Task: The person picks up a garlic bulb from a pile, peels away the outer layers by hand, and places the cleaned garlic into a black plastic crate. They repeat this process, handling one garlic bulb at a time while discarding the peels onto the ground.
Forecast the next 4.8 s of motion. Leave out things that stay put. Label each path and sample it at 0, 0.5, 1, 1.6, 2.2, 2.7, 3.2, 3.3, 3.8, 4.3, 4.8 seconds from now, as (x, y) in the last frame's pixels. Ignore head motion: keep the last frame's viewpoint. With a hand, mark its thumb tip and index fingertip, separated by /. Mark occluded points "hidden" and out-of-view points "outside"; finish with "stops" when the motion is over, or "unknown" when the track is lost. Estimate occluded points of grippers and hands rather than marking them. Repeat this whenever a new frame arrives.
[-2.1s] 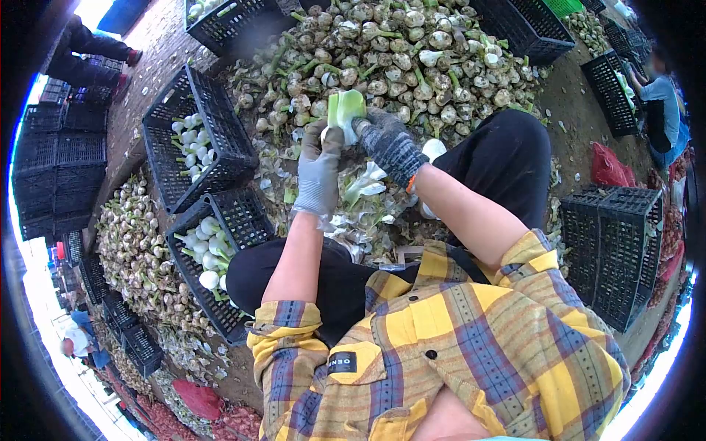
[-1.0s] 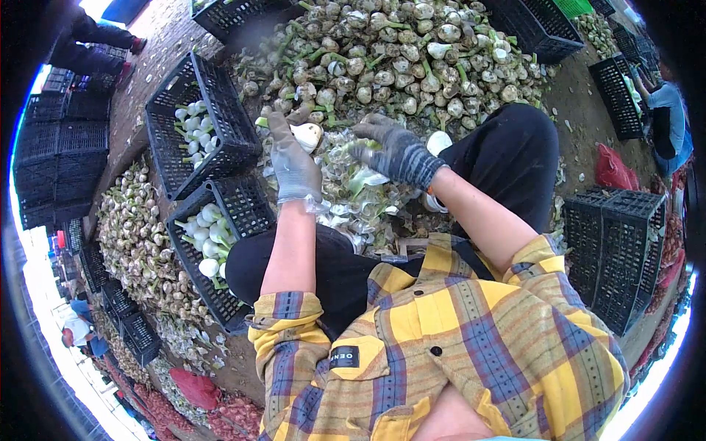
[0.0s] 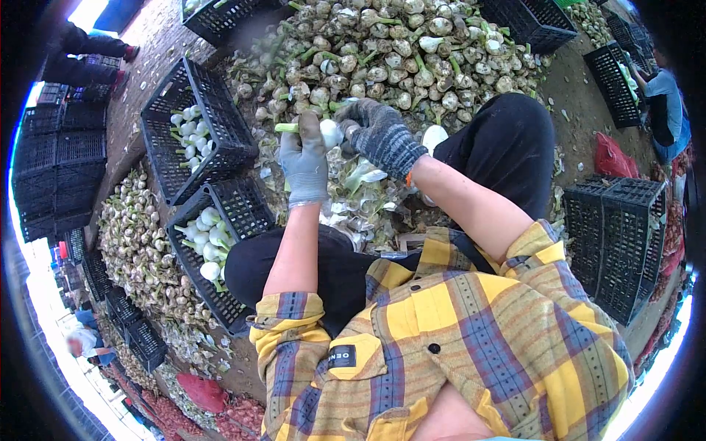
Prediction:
garlic bulb with thin pale stem: (329, 133) (321, 129) (310, 136) (325, 136) (321, 135) (317, 142) (287, 147) (247, 145) hidden hidden hidden
left hand: (305, 116)/(316, 116) (293, 113)/(318, 113) (287, 119)/(309, 116) (305, 115)/(320, 116) (298, 115)/(313, 115) (295, 122)/(315, 120) (280, 142)/(283, 138) (238, 143)/(247, 132) (267, 106)/(287, 97) (340, 86)/(353, 90) (356, 86)/(361, 85)
right hand: (347, 122)/(344, 118) (333, 135)/(333, 134) (364, 114)/(356, 114) (341, 135)/(350, 129) (356, 119)/(354, 114) (340, 154)/(326, 143) (368, 196)/(363, 183) (381, 193)/(378, 181) (513, 73)/(510, 51) (517, 98)/(523, 90) (507, 67)/(504, 61)

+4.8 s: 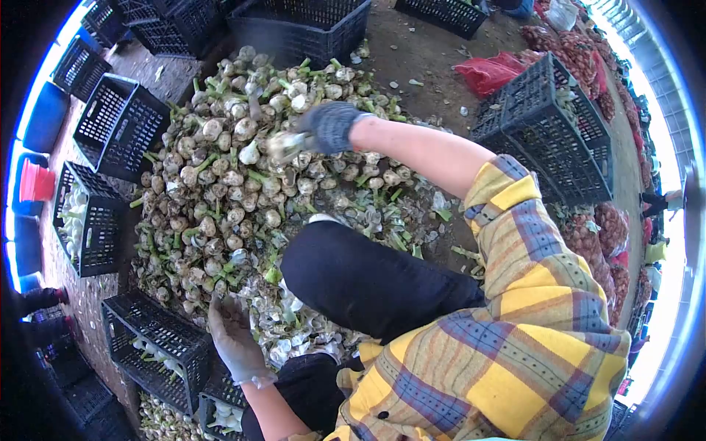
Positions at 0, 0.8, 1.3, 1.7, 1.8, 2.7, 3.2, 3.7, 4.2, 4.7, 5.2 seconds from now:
garlic bulb with long green stem: (282, 147) (206, 365) (211, 363) (216, 364) (216, 362) (218, 347) (226, 347) (229, 345) (231, 359) (216, 356) (224, 363)
left hand: (212, 314)/(217, 297) (188, 371)/(190, 347) (196, 370)/(188, 351) (205, 369)/(196, 356) (205, 365)/(196, 353) (213, 349)/(204, 337) (220, 351)/(214, 332) (216, 365)/(228, 345) (207, 354)/(215, 333) (228, 363)/(205, 347) (193, 380)/(204, 356)
right hand: (309, 144)/(305, 137) (210, 345)/(207, 333) (214, 355)/(228, 347) (213, 350)/(224, 349) (216, 348)/(224, 348) (229, 338)/(229, 331) (231, 332)/(232, 317) (229, 324)/(236, 315) (220, 351)/(223, 338) (238, 325)/(232, 318) (241, 356)/(230, 321)

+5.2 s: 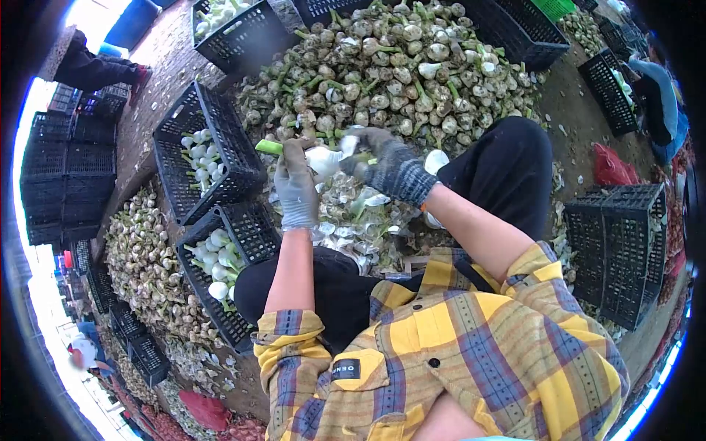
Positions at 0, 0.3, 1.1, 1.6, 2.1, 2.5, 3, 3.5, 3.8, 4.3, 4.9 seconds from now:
garlic bulb with long green stem: (322, 161) (331, 160) (332, 162) (309, 165) (313, 178) (304, 174) (190, 250) hidden hidden hidden (211, 264)
garlic bulb with short green stem: hidden hidden hidden hidden hidden hidden hidden hidden hidden (416, 82) (322, 151)
left hand: (287, 143)/(311, 141) (305, 145)/(317, 145) (316, 146)/(321, 144) (290, 154)/(289, 140) (288, 150)/(300, 140) (282, 154)/(291, 147) (181, 239)/(187, 227) (275, 156)/(290, 151) (307, 139)/(323, 133) (327, 134)/(330, 131) (307, 147)/(308, 141)
right hand: (345, 167)/(357, 139) (344, 162)/(346, 157) (361, 143)/(361, 138) (376, 144)/(368, 138) (339, 181)/(322, 167) (342, 216)/(335, 201) (381, 215)/(386, 209) (421, 114)/(427, 111) (451, 92)/(456, 80) (411, 76)/(421, 78) (332, 145)/(332, 150)

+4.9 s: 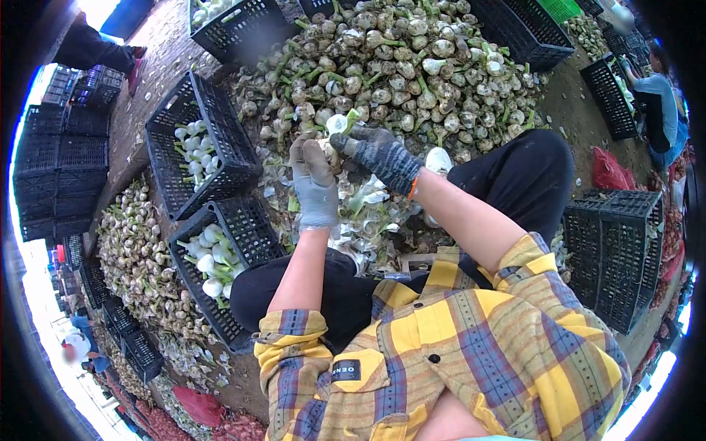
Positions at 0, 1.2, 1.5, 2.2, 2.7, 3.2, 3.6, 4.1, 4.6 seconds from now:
garlic bulb with short green stem: (327, 148) (335, 156) (338, 158) (334, 149) (296, 162) (330, 169) (336, 160) (348, 172) (323, 162)
left hand: (311, 144)/(311, 137) (316, 143)/(339, 146) (321, 143)/(338, 144) (328, 147)/(340, 142) (269, 151)/(296, 145) (301, 142)/(325, 138) (315, 150)/(334, 142) (336, 152)/(345, 145) (300, 147)/(314, 139)
right hand: (337, 143)/(337, 148) (352, 143)/(352, 138) (354, 141)/(350, 138) (341, 152)/(348, 137) (367, 138)/(361, 129) (346, 147)/(343, 165) (340, 169)/(340, 178) (358, 173)/(358, 179) (377, 140)/(371, 146)

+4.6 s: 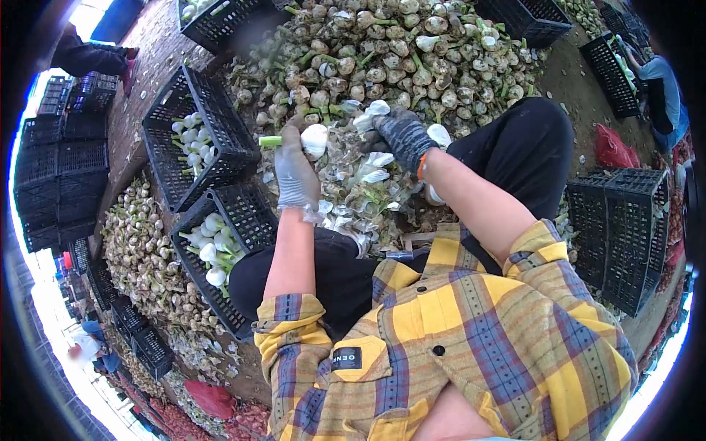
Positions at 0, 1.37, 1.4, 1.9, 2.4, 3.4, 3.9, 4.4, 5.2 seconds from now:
garlic bulb with short green stem: (314, 139) (324, 144) (325, 142) (304, 149) (205, 245) hidden hidden hidden hidden
whitish garlic bulb: (426, 43) (426, 43) (426, 43) (426, 43) (426, 43) (424, 43) (368, 63) (284, 133) (281, 145)
left hand: (290, 125)/(304, 118) (303, 128)/(310, 121) (303, 128)/(309, 122) (286, 133)/(299, 128) (220, 231)/(206, 233) (292, 118)/(309, 113) (307, 108)/(308, 106) (252, 129)/(276, 125) (262, 148)/(264, 141)
right hand: (369, 114)/(364, 122) (341, 140)/(338, 136) (340, 143)/(339, 137) (359, 160)/(347, 133) (369, 156)/(372, 151) (436, 45)/(442, 35) (388, 52)/(382, 45) (324, 120)/(325, 123) (287, 136)/(291, 150)

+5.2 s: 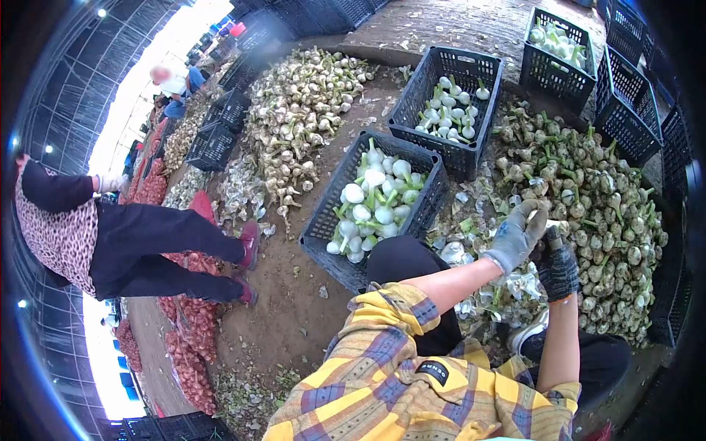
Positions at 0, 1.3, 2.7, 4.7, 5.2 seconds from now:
whitish garlic bulb: (543, 224) (410, 152) hidden (562, 224) (561, 225)
left hand: (543, 216)/(542, 210) (383, 134)/(412, 137) unknown
right hand: (556, 229)/(544, 235) (527, 236)/(520, 225) unknown

